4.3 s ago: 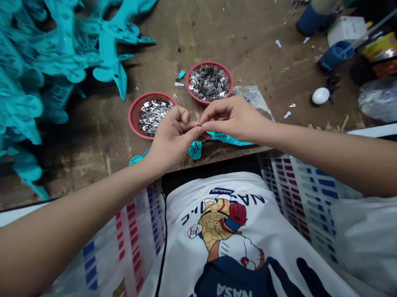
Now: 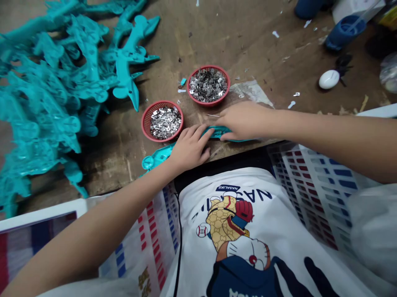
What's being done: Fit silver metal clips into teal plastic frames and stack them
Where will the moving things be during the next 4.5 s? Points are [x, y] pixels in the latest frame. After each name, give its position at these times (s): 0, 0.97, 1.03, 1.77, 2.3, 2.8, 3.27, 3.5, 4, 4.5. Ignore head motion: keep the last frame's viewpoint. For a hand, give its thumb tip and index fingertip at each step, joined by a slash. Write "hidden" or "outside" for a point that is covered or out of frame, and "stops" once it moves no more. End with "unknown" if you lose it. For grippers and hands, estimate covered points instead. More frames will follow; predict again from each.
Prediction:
teal plastic frame: [202, 136] [247, 43] [246, 39] stops
teal plastic frame: [124, 58] [120, 55] [119, 52] outside [220, 144] [209, 140] [200, 142] stops
left hand: [207, 148]/[213, 130] [140, 89]/[114, 71] [140, 86]/[114, 69] [82, 21]/[93, 20] [204, 163]/[223, 147] [196, 155]/[210, 146] [189, 137]/[198, 132] [176, 130]/[181, 131] [173, 130]/[180, 130] [172, 125]/[176, 117]
right hand: [221, 141]/[216, 128] [246, 62]/[264, 28] [244, 64]/[254, 34] [224, 53]/[226, 10] [238, 153]/[232, 146] [215, 86]/[216, 90] [211, 80]/[212, 85] [214, 70]/[209, 71] [214, 81]/[211, 74] [230, 126]/[228, 125]

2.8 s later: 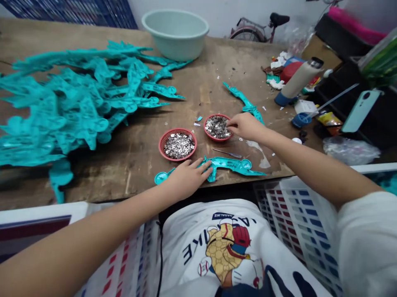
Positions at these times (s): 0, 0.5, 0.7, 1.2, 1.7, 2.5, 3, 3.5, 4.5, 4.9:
left hand: [198, 178]/[212, 172] [199, 160]/[206, 158] [186, 152]/[189, 154] [184, 152]/[188, 153] [186, 147]/[189, 142] [197, 152]/[198, 152] [181, 149]/[179, 146] [177, 148]/[174, 147] [184, 142]/[183, 139] [198, 148]/[195, 143]
right hand: [226, 128]/[225, 130] [223, 123]/[221, 125] [227, 118]/[223, 118] [227, 125]/[225, 120] [233, 159]/[232, 158] [221, 166]/[227, 161] [225, 165]/[230, 160] [223, 164]/[229, 156] [225, 163]/[230, 160] [228, 157]/[224, 157]

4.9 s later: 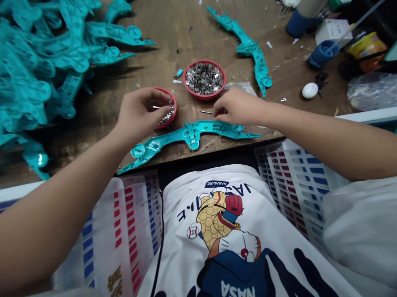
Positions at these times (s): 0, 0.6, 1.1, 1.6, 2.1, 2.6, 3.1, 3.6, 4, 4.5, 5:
teal plastic frame: [192, 133] [192, 133] [194, 134] [188, 140] [186, 142] [187, 136] [188, 136] [182, 137] [184, 138] [181, 139] [180, 139]
left hand: [174, 110]/[171, 104] [204, 125]/[185, 116] [206, 145]/[207, 131] [202, 153]/[207, 140] [200, 153]/[208, 141] [196, 145]/[205, 131] [196, 146]/[203, 125] [195, 143]/[203, 126] [195, 143]/[203, 127] [194, 143]/[204, 126] [194, 144]/[205, 129]
right hand: [217, 119]/[214, 120] [199, 126]/[191, 124] [206, 123]/[200, 121] [207, 127]/[207, 128] [210, 135]/[208, 139] [221, 118]/[219, 117] [218, 131]/[215, 132] [215, 131]/[215, 131] [218, 131]/[216, 133] [223, 120]/[219, 119] [212, 125]/[209, 124]

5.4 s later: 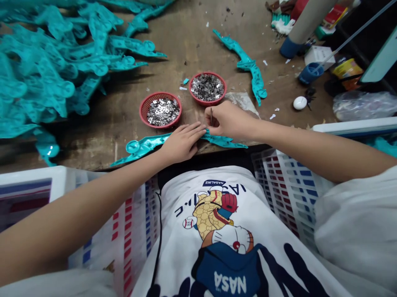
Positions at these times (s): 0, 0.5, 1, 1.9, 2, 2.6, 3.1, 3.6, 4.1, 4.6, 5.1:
teal plastic frame: [186, 139] [186, 137] [172, 119] [248, 58] [247, 59] [266, 53] stops
teal plastic frame: hidden hidden hidden hidden hidden [54, 85] outside [206, 139] [202, 134] [200, 136] [194, 133]
thin metal tool: [212, 116] [217, 110] [219, 112] [224, 116] stops
left hand: [195, 146]/[207, 131] [196, 144]/[205, 133] [186, 132]/[204, 116] [181, 131]/[190, 127] [181, 132]/[194, 124] [88, 98]/[53, 85] [164, 109]/[124, 63] [194, 151]/[215, 140] [192, 143]/[205, 137] [192, 144]/[206, 136] [207, 131]/[216, 121]
right hand: [210, 129]/[207, 127] [224, 118]/[222, 115] [213, 127]/[199, 106] [245, 83]/[262, 68] [243, 90]/[261, 68] [254, 69]/[269, 53] [194, 55]/[189, 50] [225, 137]/[219, 141] [207, 92]/[205, 93] [208, 87]/[211, 93] [205, 116]/[209, 121]

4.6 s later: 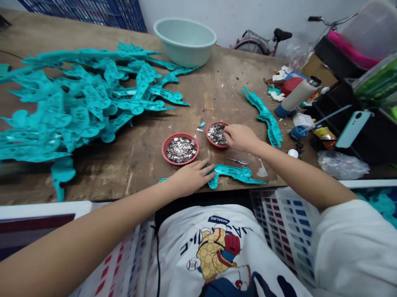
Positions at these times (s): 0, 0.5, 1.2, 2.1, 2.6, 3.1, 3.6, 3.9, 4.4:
teal plastic frame: [213, 174] [218, 181] stops
left hand: [203, 180]/[216, 173] [227, 179]/[233, 169] [225, 181]/[232, 163] [181, 156]/[179, 155] [182, 153]/[179, 153] [182, 151]/[181, 150] [182, 151]/[182, 150] [182, 147]/[183, 145] [196, 148]/[196, 142]
right hand: [224, 135]/[225, 138] [223, 162]/[224, 164] [221, 158]/[216, 159] [232, 167]/[228, 167] [231, 167]/[227, 169] [231, 165]/[226, 166] stops

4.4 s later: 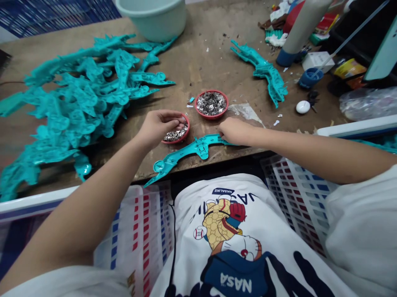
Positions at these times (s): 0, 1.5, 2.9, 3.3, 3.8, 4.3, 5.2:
left hand: [182, 123]/[183, 118] [171, 130]/[173, 132] [208, 159]/[215, 145] [208, 160]/[214, 145] [204, 158]/[209, 144] [206, 148]/[208, 140] [206, 149]/[211, 141]
right hand: [225, 136]/[224, 136] [220, 144]/[218, 142] [219, 139]/[216, 142] [219, 138]/[214, 140] [231, 129]/[230, 128] [237, 135]/[233, 136] [227, 144]/[222, 142]

